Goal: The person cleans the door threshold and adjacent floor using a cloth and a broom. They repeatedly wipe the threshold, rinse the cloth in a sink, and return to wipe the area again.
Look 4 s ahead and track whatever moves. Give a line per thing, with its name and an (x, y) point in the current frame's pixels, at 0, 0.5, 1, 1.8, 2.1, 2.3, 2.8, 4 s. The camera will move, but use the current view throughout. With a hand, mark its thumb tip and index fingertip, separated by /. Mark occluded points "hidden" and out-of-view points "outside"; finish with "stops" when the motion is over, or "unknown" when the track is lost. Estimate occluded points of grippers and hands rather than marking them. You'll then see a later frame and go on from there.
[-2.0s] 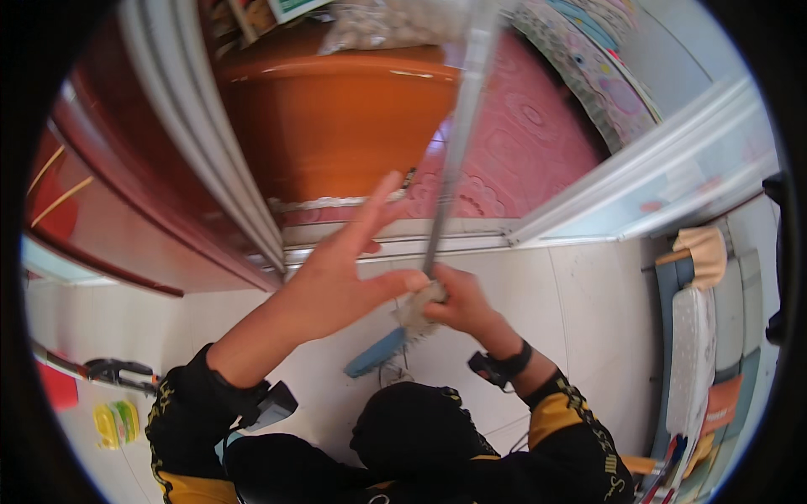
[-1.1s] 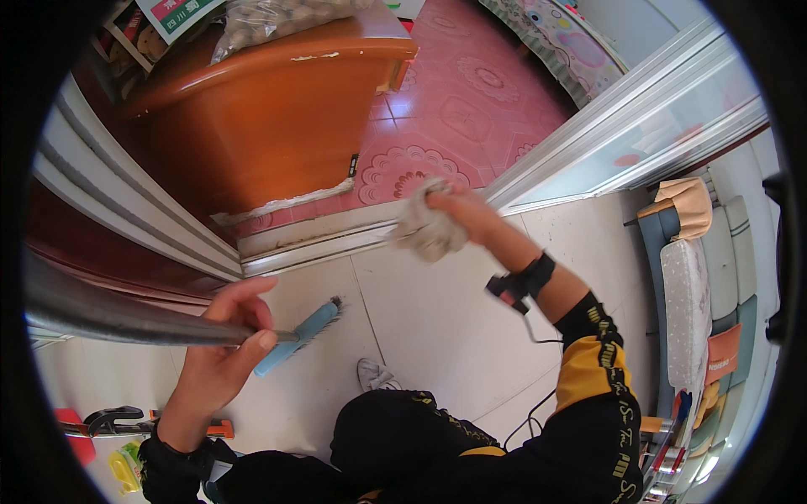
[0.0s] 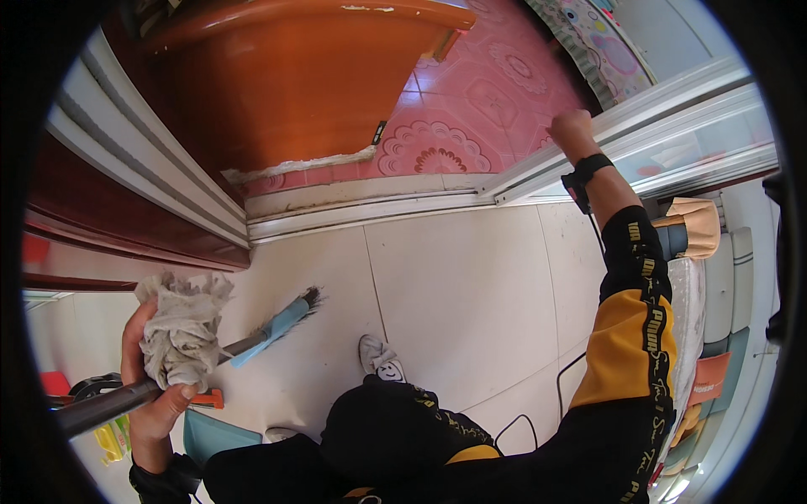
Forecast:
blue broom with metal handle: (141, 393) (140, 407) (135, 408) (135, 412) (138, 405) (142, 397) (126, 418) (131, 411)
grey-white cloth rag: (182, 331) (187, 345) (181, 349) (181, 355) (197, 343) (205, 335) (174, 357) (157, 361)
frosted glass sliding door with flower print: (618, 120) (639, 83) (502, 79) (301, 7) stops
frosted glass sliding door with petal print: (668, 149) (668, 149) (671, 150) (659, 149) (663, 139) (655, 125) (610, 66) (582, 55)
left hand: (193, 394)/(154, 297) (198, 409)/(161, 305) (187, 408)/(154, 310) (189, 415)/(153, 312) (203, 409)/(170, 302) (214, 406)/(184, 290) (198, 433)/(161, 300) (191, 423)/(140, 305)
right hand: (545, 130)/(558, 129) (429, 131)/(423, 119) (587, 178)/(593, 175) (574, 172)/(576, 166) (554, 179)/(551, 160) (529, 179)/(525, 154) (416, 162)/(433, 131) (402, 132)/(416, 152)

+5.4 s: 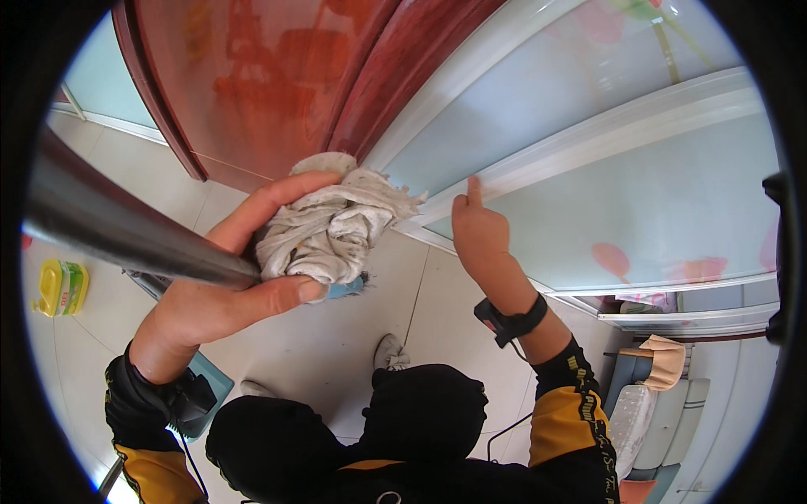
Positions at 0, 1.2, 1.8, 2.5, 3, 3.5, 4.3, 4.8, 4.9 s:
right hand: (469, 223)/(468, 212) (506, 188)/(490, 210) (521, 207)/(512, 200) (537, 183)/(524, 205) (518, 188)/(508, 214) (489, 196)/(479, 222) (422, 251)/(420, 248) (486, 154)/(469, 168) (509, 119)/(488, 142)

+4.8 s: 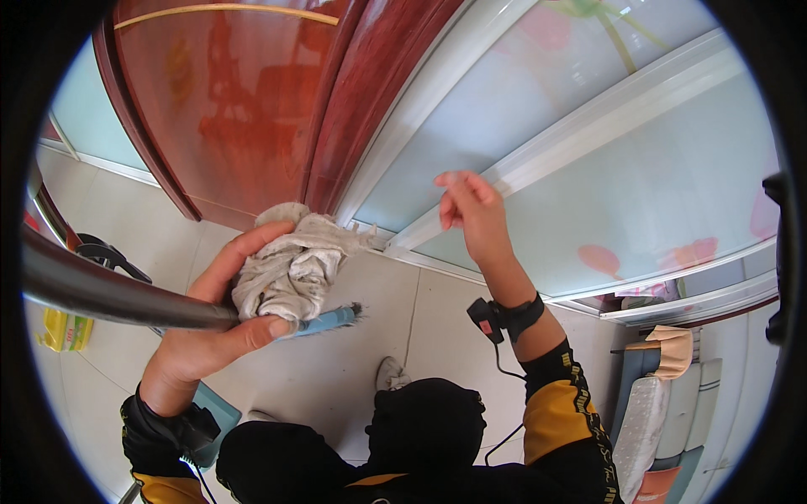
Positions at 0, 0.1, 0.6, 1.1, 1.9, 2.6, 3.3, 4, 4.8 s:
blue broom with metal handle: (212, 316) (213, 317) (209, 318) (212, 319) (203, 323) (137, 351) (139, 338) (143, 336) (150, 333)
grey-white cloth rag: (293, 267) (294, 267) (287, 269) (291, 270) (279, 274) (200, 281) (186, 264) (185, 262) (197, 263)
left hand: (296, 335)/(287, 225) (297, 334)/(286, 224) (292, 334)/(286, 226) (295, 334)/(277, 227) (282, 342)/(271, 233) (190, 361)/(164, 236) (187, 327)/(147, 237) (186, 329)/(147, 236) (199, 331)/(157, 231)
right hand: (454, 176)/(440, 191) (473, 138)/(455, 163) (467, 112)/(449, 138) (470, 108)/(451, 135) (427, 180)/(414, 177) (391, 255)/(379, 251) (406, 240)/(407, 261) (508, 189)/(490, 215) (514, 190)/(499, 219)

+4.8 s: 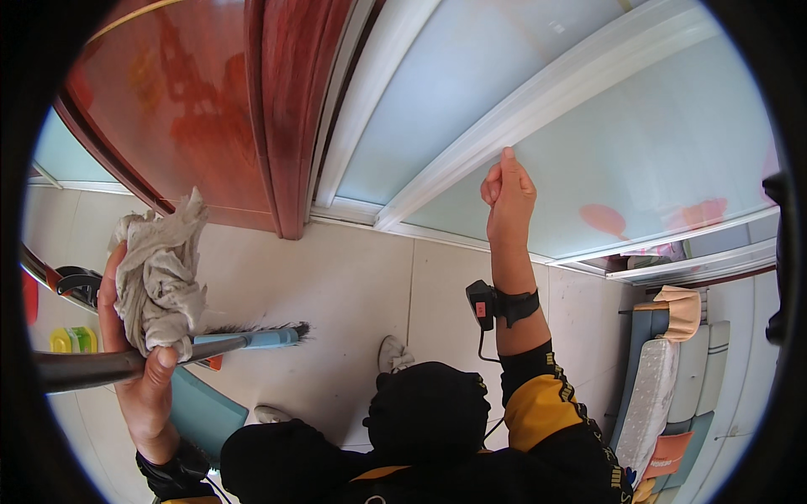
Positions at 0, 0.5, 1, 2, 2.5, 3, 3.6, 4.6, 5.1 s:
blue broom with metal handle: (126, 365) (123, 369) (123, 376) (126, 385) (109, 395) (130, 384) (136, 378) (133, 371) (127, 371)
grey-white cloth rag: (160, 280) (156, 282) (151, 285) (155, 292) (130, 292) (92, 283) (81, 312) (73, 303) (68, 288)
frosted glass sliding door with petal print: (612, 149) (612, 149) (612, 149) (612, 149) (612, 149) (612, 149) (612, 149) (612, 149) (502, 193)
left hand: (168, 358)/(120, 252) (166, 360)/(115, 254) (171, 368)/(106, 257) (168, 376)/(109, 267) (143, 393)/(85, 295) (92, 387)/(64, 319) (72, 416)/(67, 331) unknown
right hand: (512, 150)/(497, 183) (470, 186)/(460, 208) (471, 199)/(460, 195) (433, 198)/(429, 188) (394, 258)/(387, 250) (445, 212)/(439, 213) (356, 224)/(353, 221) (414, 240)/(413, 244) (436, 210)/(434, 200)

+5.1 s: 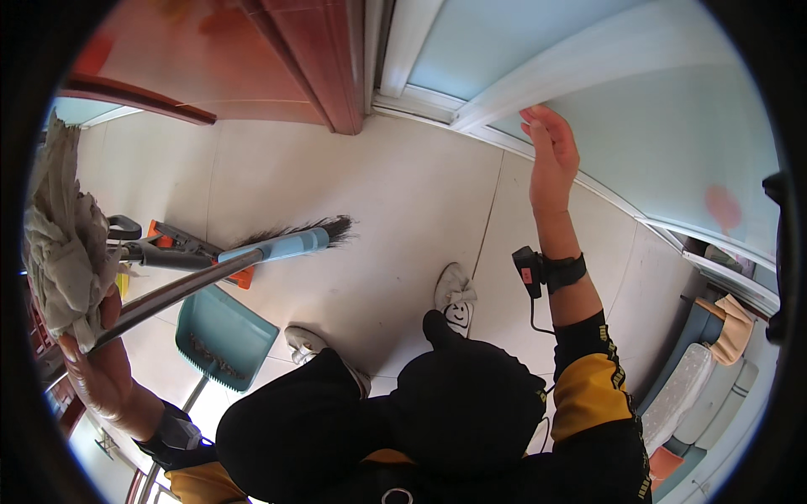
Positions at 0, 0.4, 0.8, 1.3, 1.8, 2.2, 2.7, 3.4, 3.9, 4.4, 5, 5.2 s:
blue broom with metal handle: (132, 312) (142, 299) (141, 301) (147, 306) (145, 305) (139, 304) (132, 309) (130, 317) (133, 312) hidden hidden hidden
grey-white cloth rag: (66, 246) (71, 229) (79, 229) (87, 249) (81, 250) (75, 251) (71, 244) (75, 251) (85, 237) (41, 269) hidden hidden
frosted glass sliding door with petal print: (656, 132) (652, 121) (615, 97) (671, 43) stops
left hand: (61, 342)/(59, 279) (64, 315)/(61, 259) (66, 310)/(58, 256) (69, 313)/(57, 258) (68, 311)/(54, 261) (61, 306)/(51, 256) (58, 315)/(48, 260) (61, 331)/(47, 267) (73, 317)/(61, 259) unknown
right hand: (537, 122)/(535, 108) (486, 112)/(487, 94) (417, 103)/(421, 69) (445, 153)/(445, 137) (597, 188)/(595, 190) (591, 185)/(590, 187) (576, 176)/(575, 179) (395, 159)/(393, 163) (398, 190)/(387, 180) unknown

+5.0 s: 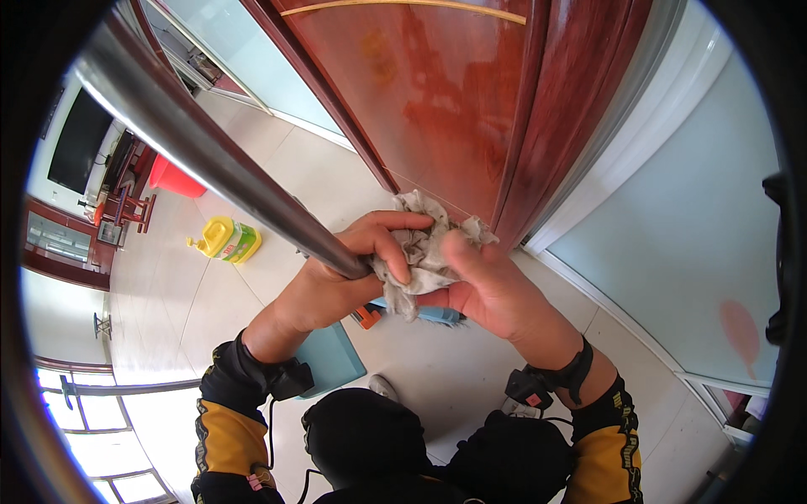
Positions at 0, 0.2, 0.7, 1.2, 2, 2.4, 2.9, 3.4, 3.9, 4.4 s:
blue broom with metal handle: (340, 258) (315, 255) (338, 247) (340, 252) (282, 243) (343, 254) (298, 244) (368, 202) (400, 164) (414, 182)
grey-white cloth rag: (426, 252) (440, 236) (440, 268) (435, 283) (456, 261) (449, 262) (477, 260) (506, 286) (521, 292) (514, 286)
left hand: (391, 281)/(401, 272) (368, 267)/(381, 208) (399, 269)/(401, 246) (402, 267)/(403, 247) (323, 220)/(327, 201) (398, 272)/(398, 253) (347, 229)/(356, 217) (405, 189)/(407, 179) (410, 186)/(397, 154) (424, 224)/(416, 187)
right hand: (463, 237)/(419, 221) (453, 262)/(443, 215) (453, 302)/(453, 299) (460, 305)/(450, 307) (486, 288)/(473, 291) (473, 294)/(466, 298) (502, 275)/(497, 259) (535, 285)/(519, 275) (544, 294)/(532, 283) (535, 283)/(519, 276)

